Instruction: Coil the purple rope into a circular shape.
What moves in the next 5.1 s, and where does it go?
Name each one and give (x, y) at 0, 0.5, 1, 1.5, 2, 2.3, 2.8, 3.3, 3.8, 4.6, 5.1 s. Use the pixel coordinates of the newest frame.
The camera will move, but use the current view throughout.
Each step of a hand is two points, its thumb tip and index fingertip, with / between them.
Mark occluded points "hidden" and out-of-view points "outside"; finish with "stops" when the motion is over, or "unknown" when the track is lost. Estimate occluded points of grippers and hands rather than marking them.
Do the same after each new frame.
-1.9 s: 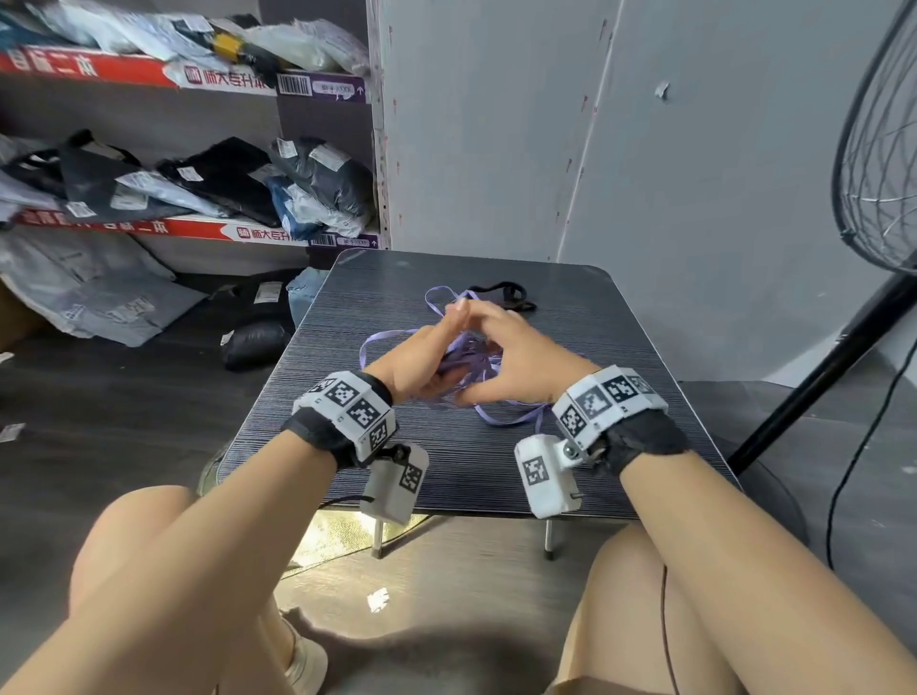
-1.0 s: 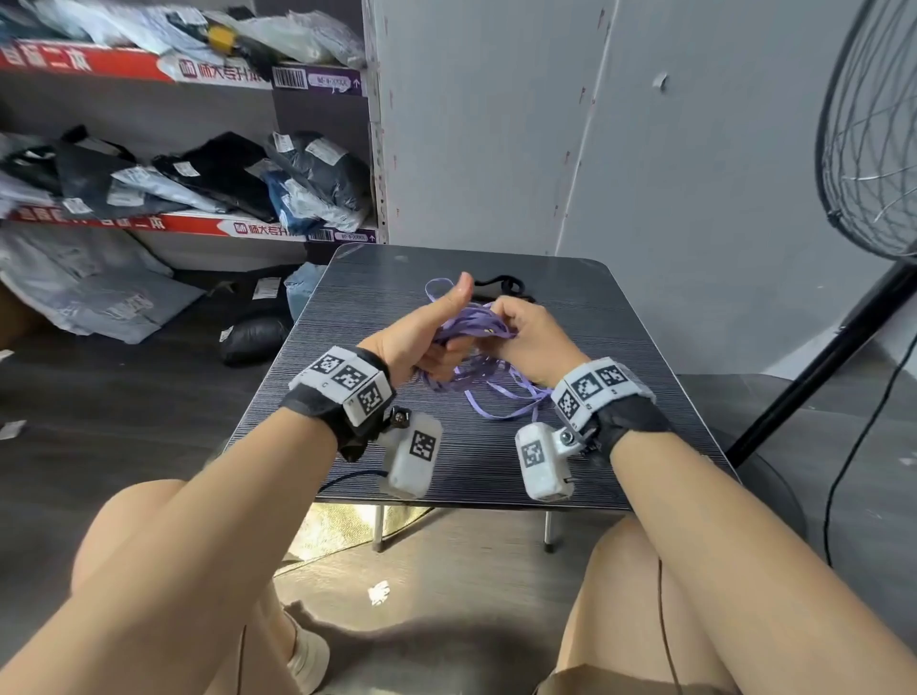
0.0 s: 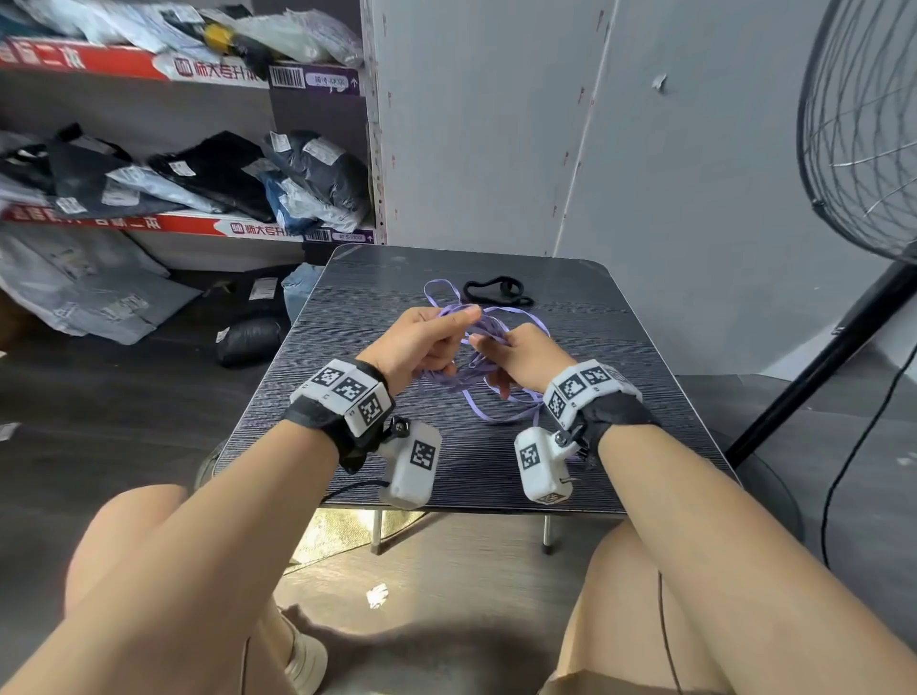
purple rope: (470, 351) (463, 348) (453, 326) (451, 309) (427, 310) (417, 308) (457, 342) (471, 372) (458, 368) (467, 353) (421, 298)
left hand: (476, 315)/(443, 335) (465, 308)/(437, 330) (421, 255)/(406, 296) (404, 233)/(420, 285) (421, 255)/(420, 278) (445, 277)/(435, 294) (459, 313)/(437, 343) (465, 377)/(424, 391) (463, 388)/(446, 394) (458, 281)/(452, 338) (417, 225)/(391, 263)
right hand: (472, 336)/(486, 382) (486, 318)/(489, 331) (510, 332)/(503, 357) (490, 357)/(496, 362) (468, 368)/(443, 351) (430, 346)/(441, 340) (446, 366)/(477, 341) (520, 357)/(532, 348) (491, 367)/(493, 358) (502, 350)/(475, 340) (509, 334)/(504, 333)

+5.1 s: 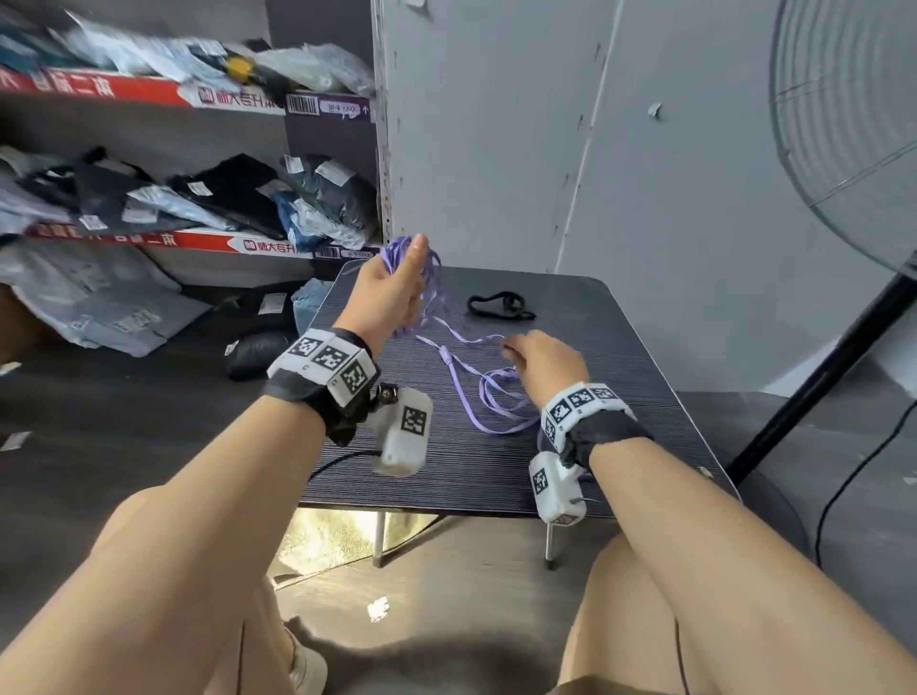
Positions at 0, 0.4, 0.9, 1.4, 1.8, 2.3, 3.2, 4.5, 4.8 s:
purple rope: (427, 308) (417, 301) (425, 311) (465, 333) (465, 350) (476, 347) (489, 337) (508, 342) (493, 354)
left hand: (425, 239)/(400, 274) (437, 257)/(426, 277) (467, 278)/(447, 299) (492, 290)/(471, 326) (476, 293)/(454, 336) (511, 354)/(466, 357) (484, 256)/(458, 323) (536, 327)/(529, 359) (515, 288)/(480, 344)
right hand: (511, 344)/(505, 344) (473, 383)/(471, 364) (445, 356)/(469, 355) (448, 368)/(484, 364) (480, 346)/(525, 363) (502, 300)/(537, 343) (491, 328)/(479, 299) (514, 343)/(495, 329) (503, 352)/(490, 354)

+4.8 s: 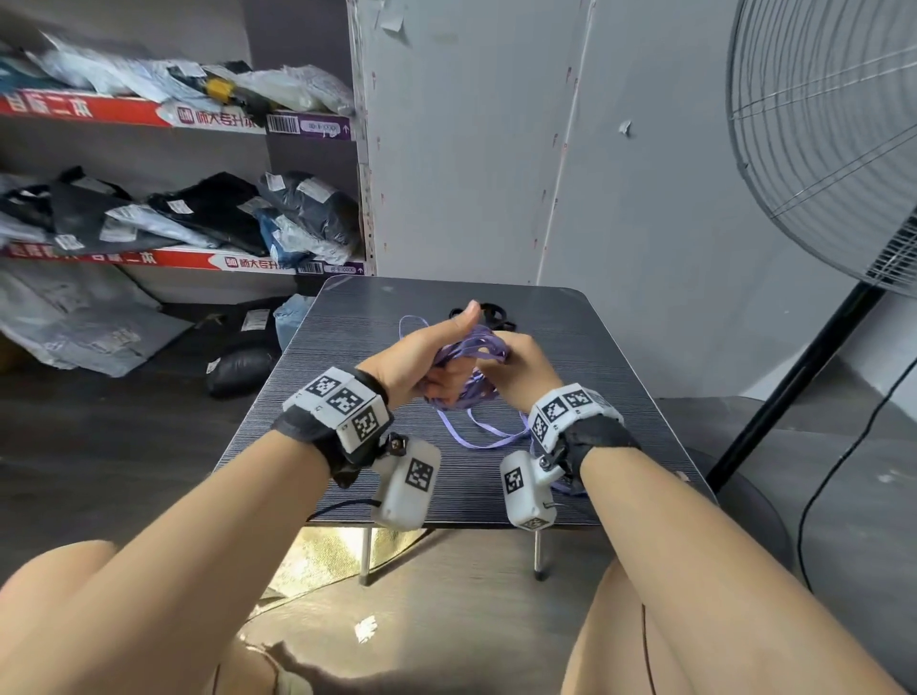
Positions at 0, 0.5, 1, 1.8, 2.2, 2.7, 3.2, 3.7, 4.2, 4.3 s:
purple rope: (470, 367) (446, 349) (425, 335) (399, 347) (416, 377) (433, 414) (431, 405) (433, 404) (431, 353) (428, 340)
left hand: (488, 302)/(455, 357) (422, 284)/(399, 325) (389, 259)/(399, 313) (437, 319)/(428, 347) (438, 349)/(430, 395) (446, 378)/(432, 424) (455, 402)/(428, 431) (444, 374)/(418, 409) (432, 294)/(415, 348) (437, 298)/(414, 332)
right hand: (481, 364)/(468, 367) (486, 343)/(501, 375) (455, 369)/(451, 373) (412, 392)/(431, 375) (410, 412)/(440, 370) (448, 412)/(464, 410) (447, 377)/(437, 383) (454, 394)/(422, 372) (426, 347)/(425, 340) (435, 335)/(435, 333)

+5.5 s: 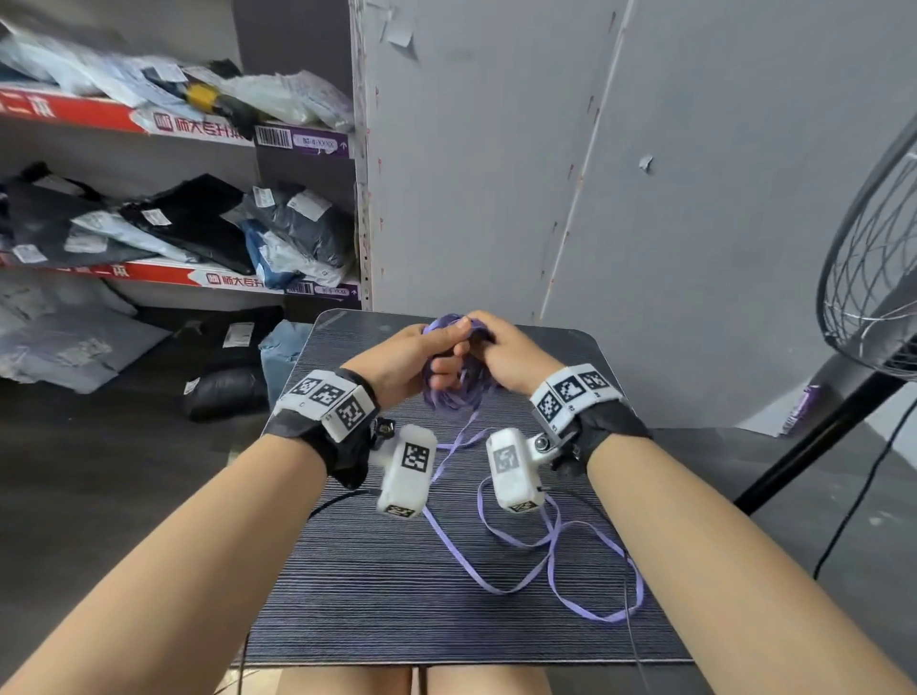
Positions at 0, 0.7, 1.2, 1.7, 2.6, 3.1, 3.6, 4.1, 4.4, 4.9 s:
purple rope: (458, 370) (389, 372) (429, 371) (450, 367) (415, 325) (353, 368) (398, 453) (429, 509) (428, 512) (423, 506)
left hand: (468, 318)/(459, 349) (357, 304)/(372, 356) (424, 315)/(433, 357) (477, 322)/(451, 347) (413, 260)/(411, 306) (426, 350)/(388, 380) (477, 454)/(434, 479) (479, 538)/(447, 530) (463, 516)/(431, 534) (440, 484)/(426, 520)
right hand: (472, 342)/(449, 338) (496, 355)/(491, 380) (542, 326)/(526, 333) (544, 238)/(530, 243) (448, 402)/(416, 379) (424, 449)/(408, 444) (457, 477)/(470, 479) (463, 522)/(452, 518) (466, 523)/(465, 520) (495, 464)/(493, 464)

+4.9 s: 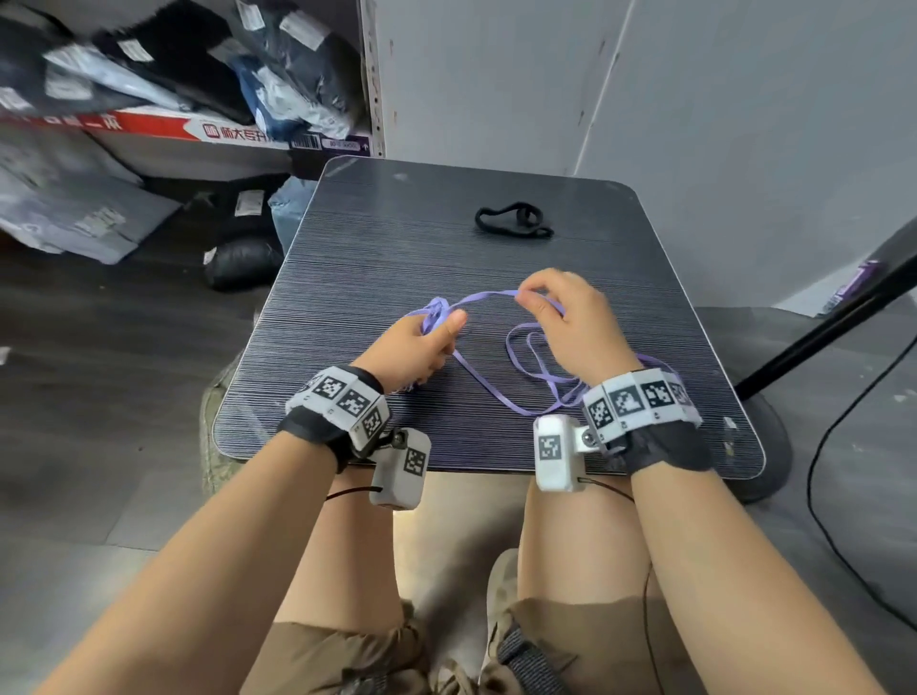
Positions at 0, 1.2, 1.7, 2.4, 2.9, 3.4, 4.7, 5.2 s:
purple rope: (444, 332) (399, 263) (406, 273) (412, 279) (421, 285) (450, 307) (361, 200) (356, 216)
left hand: (462, 313)/(448, 347) (372, 195)/(389, 243) (441, 233)/(446, 262) (477, 268)/(462, 293) (475, 281)/(444, 308) (489, 307)/(446, 334) (392, 161)/(386, 188) (424, 193)/(400, 212)
right hand: (521, 290)/(518, 293) (481, 324)/(466, 319) (469, 340)/(417, 325) (442, 326)/(487, 305) (483, 319)/(481, 302) (521, 276)/(517, 266) (515, 310)/(506, 313) (482, 309)/(481, 302)

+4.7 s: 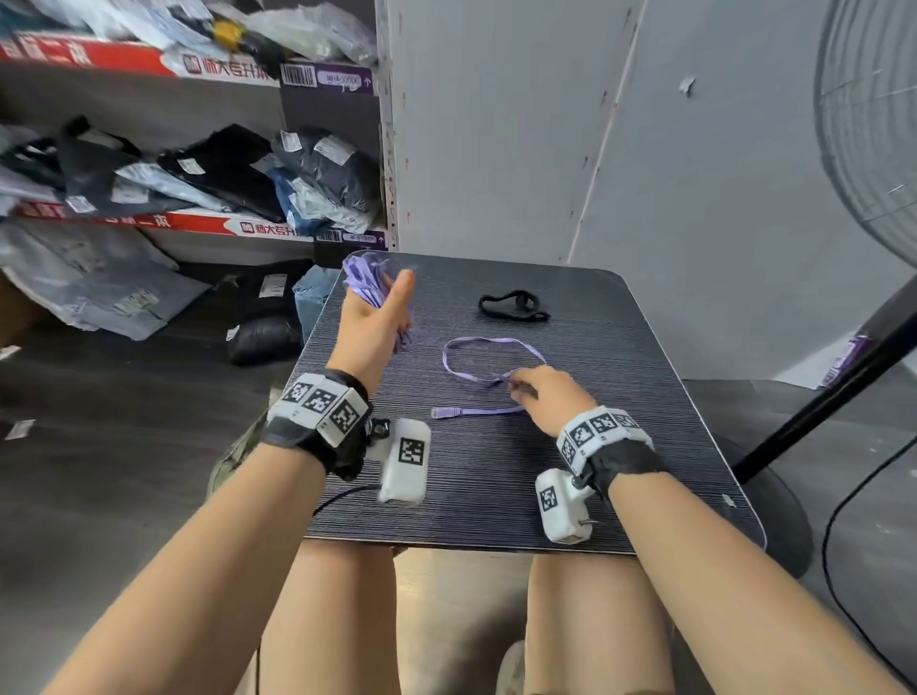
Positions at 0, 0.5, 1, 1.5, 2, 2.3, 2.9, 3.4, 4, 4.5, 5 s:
purple rope: (378, 298) (374, 312) (392, 332) (410, 344) (459, 359) (478, 374) (475, 396) (478, 392) (494, 385) (481, 390) (470, 371)
left hand: (407, 271)/(400, 291) (432, 293)/(411, 308) (459, 313)/(429, 326) (474, 329)/(453, 350) (503, 369)/(449, 390) (497, 363)/(461, 378) (498, 412)/(466, 420) (487, 371)/(464, 389) (514, 406)/(491, 424) (475, 345)/(470, 379) (453, 328)/(436, 374)
right hand: (514, 390)/(507, 393) (483, 391)/(483, 384) (470, 373)/(471, 374) (484, 364)/(484, 361) (514, 329)/(515, 324) (515, 350)/(500, 315) (464, 413)/(452, 369) (478, 405)/(474, 372) (498, 390)/(487, 376) (493, 391)/(500, 412) (482, 381)/(502, 409)

